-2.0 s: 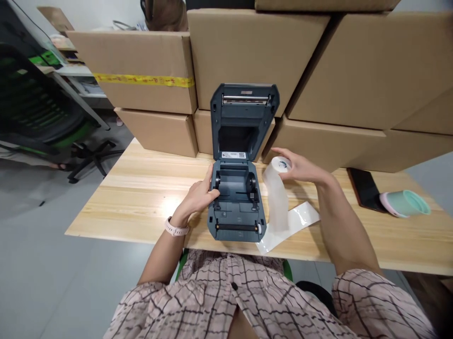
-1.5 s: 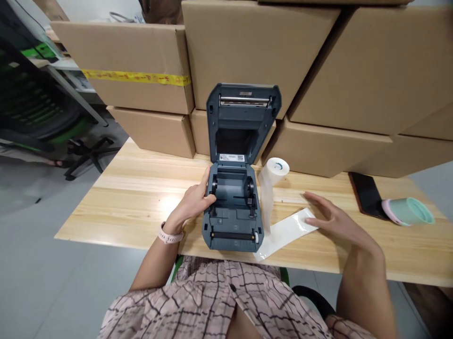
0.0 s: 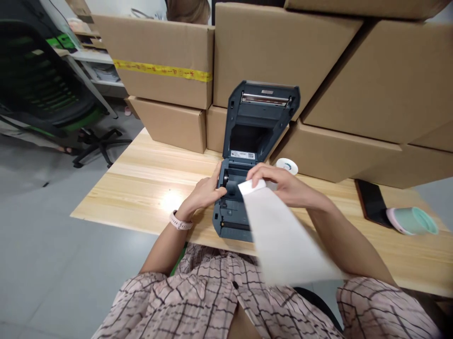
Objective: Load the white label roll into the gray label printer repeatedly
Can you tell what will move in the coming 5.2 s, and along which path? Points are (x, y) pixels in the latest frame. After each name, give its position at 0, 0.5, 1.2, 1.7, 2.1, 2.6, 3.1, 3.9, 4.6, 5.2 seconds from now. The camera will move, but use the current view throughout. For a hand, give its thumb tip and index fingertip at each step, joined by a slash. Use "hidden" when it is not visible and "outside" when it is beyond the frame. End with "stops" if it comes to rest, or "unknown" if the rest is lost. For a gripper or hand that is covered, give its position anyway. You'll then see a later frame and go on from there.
gray label printer: (242, 169) (243, 172) (243, 172) (243, 173) (243, 173) (245, 175) (254, 194) (250, 201) (254, 204) (250, 201)
small white label roll: (252, 186) (238, 194) stops
left hand: (222, 189)/(221, 162) (222, 190)/(223, 163) (228, 189)/(224, 163) (232, 188)/(224, 163) (232, 188)/(223, 162) (221, 168)/(225, 160) (199, 165)/(204, 148) (230, 222)/(240, 210) (247, 251)/(241, 248) (210, 234)/(215, 247)
right hand: (255, 190)/(254, 191) (252, 197)/(240, 201) (248, 227)/(225, 218) (255, 234)/(230, 225) (255, 237)/(230, 224) (305, 169)/(315, 122) (315, 206)/(279, 197) (262, 226)/(248, 221) (263, 229)/(249, 213) (263, 246)/(277, 206)

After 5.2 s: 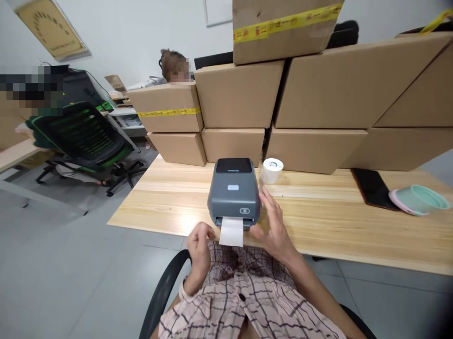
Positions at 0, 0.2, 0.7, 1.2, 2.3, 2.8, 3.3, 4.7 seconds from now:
gray label printer: (234, 190) (233, 186) (234, 177) (234, 172) (235, 178) (235, 176) stops
large white label roll: (271, 170) (271, 170) (271, 170) (271, 170) (271, 170) (271, 170) (275, 156) (233, 182)
small white label roll: (234, 191) (234, 191) (234, 191) (234, 190) (289, 183) stops
left hand: (207, 221)/(213, 234) (199, 198)/(200, 193) (227, 189)/(221, 168) (225, 191)/(217, 171) (223, 192)/(220, 169) stops
right hand: (248, 225)/(256, 192) (256, 209)/(265, 174) (243, 129)/(261, 103) (237, 175)/(231, 177) (285, 190)/(281, 180) (282, 177)/(282, 158) (264, 160)/(256, 153) (229, 199)/(219, 194)

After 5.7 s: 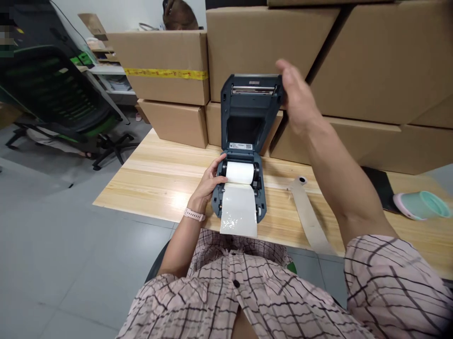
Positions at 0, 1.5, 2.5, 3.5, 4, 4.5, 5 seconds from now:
gray label printer: (241, 162) (242, 181) (241, 182) (244, 164) (242, 159) (241, 164) (240, 165)
large white label roll: (240, 173) (240, 173) (240, 173) (240, 173) (239, 172) (262, 160) (275, 160)
left hand: (230, 179)/(228, 155) (222, 225)/(224, 243) (214, 209)/(211, 188) (229, 180)/(225, 149) (224, 180)/(217, 148) (224, 180)/(222, 149) (225, 180)/(224, 148)
right hand: (284, 68)/(278, 61) (256, 196)/(242, 194) (255, 223)/(266, 191) (264, 101)/(292, 67) (234, 179)/(223, 149) (264, 177)/(241, 130) (273, 166)/(271, 140)

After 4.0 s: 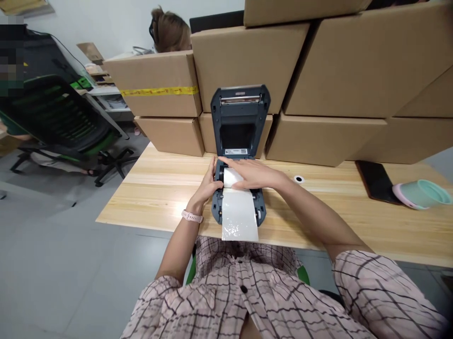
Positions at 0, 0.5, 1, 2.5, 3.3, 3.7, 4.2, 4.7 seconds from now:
large white label roll: (236, 177) (255, 165) (271, 163) stops
small white label roll: (299, 180) (299, 180) (299, 180) (238, 184) stops
left hand: (223, 186)/(214, 156) (222, 187)/(218, 156) (223, 187)/(220, 155) (223, 187)/(221, 156) (229, 185)/(223, 155) (229, 184)/(222, 156) (230, 183)/(223, 156) (215, 165)/(217, 158)
right hand: (232, 185)/(219, 157) (258, 181)/(232, 139) (269, 169)/(265, 143) (244, 246)/(229, 213) (243, 229)/(229, 221) (242, 233)/(224, 222) (254, 233)/(225, 221) (284, 156)/(276, 128)

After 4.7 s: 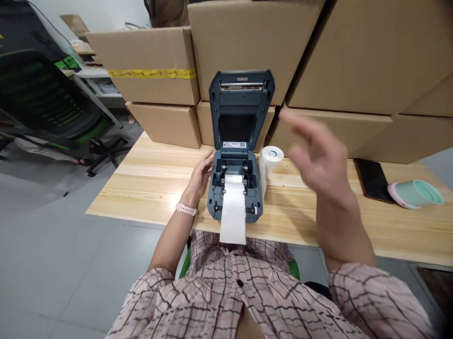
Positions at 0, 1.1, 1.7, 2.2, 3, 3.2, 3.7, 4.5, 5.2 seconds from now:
gray label printer: (236, 162) (235, 183) (237, 183) (235, 182) (236, 165) (237, 162) (237, 159) (235, 164) (236, 166)
small white label roll: (234, 179) (234, 179) (234, 179) (234, 179) (234, 179) (234, 179) (234, 178) (297, 169) (294, 172)
left hand: (212, 159)/(214, 151) (227, 195)/(208, 169) (227, 226)/(228, 247) (203, 218)/(209, 231) (224, 167)/(213, 140) (228, 175)/(217, 147) (222, 180)/(215, 149) (217, 180)/(216, 148) (217, 180)/(216, 147)
right hand: (288, 151)/(281, 119) (246, 200)/(244, 179) (248, 200)/(241, 186) (234, 209)/(235, 195) (256, 110)/(274, 57) (252, 103)/(263, 61) (235, 177)/(230, 178) (293, 176)/(286, 162) (274, 156)/(271, 142)

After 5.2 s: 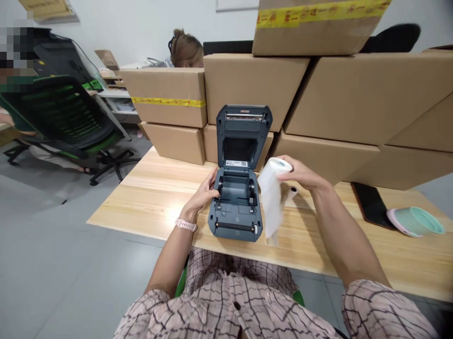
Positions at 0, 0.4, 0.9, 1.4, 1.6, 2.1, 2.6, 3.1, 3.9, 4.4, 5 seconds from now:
gray label printer: (237, 183) (236, 172) (237, 177) (236, 177) (236, 177) (237, 177) (237, 178) (238, 196) (237, 200) stops
large white label roll: (276, 174) (238, 181) (235, 188) (236, 189) (236, 189) (236, 189) (236, 189) hidden hidden hidden hidden
left hand: (219, 196)/(219, 164) (219, 195)/(219, 165) (220, 195)/(221, 165) (220, 196)/(223, 167) (220, 195)/(224, 167) (227, 194)/(222, 169) (225, 216)/(212, 188) (206, 206)/(196, 178) (216, 214)/(208, 193) (231, 238)/(225, 262) (209, 220)/(207, 201)
right hand: (273, 175)/(270, 162) (230, 194)/(230, 177) (229, 205)/(222, 189) (232, 235)/(226, 226) (230, 235)/(227, 226) (226, 242)/(222, 223) (276, 114)/(273, 99) (270, 212)/(250, 189) (255, 224)/(239, 215) (255, 225)/(240, 211) (249, 226)/(252, 200)

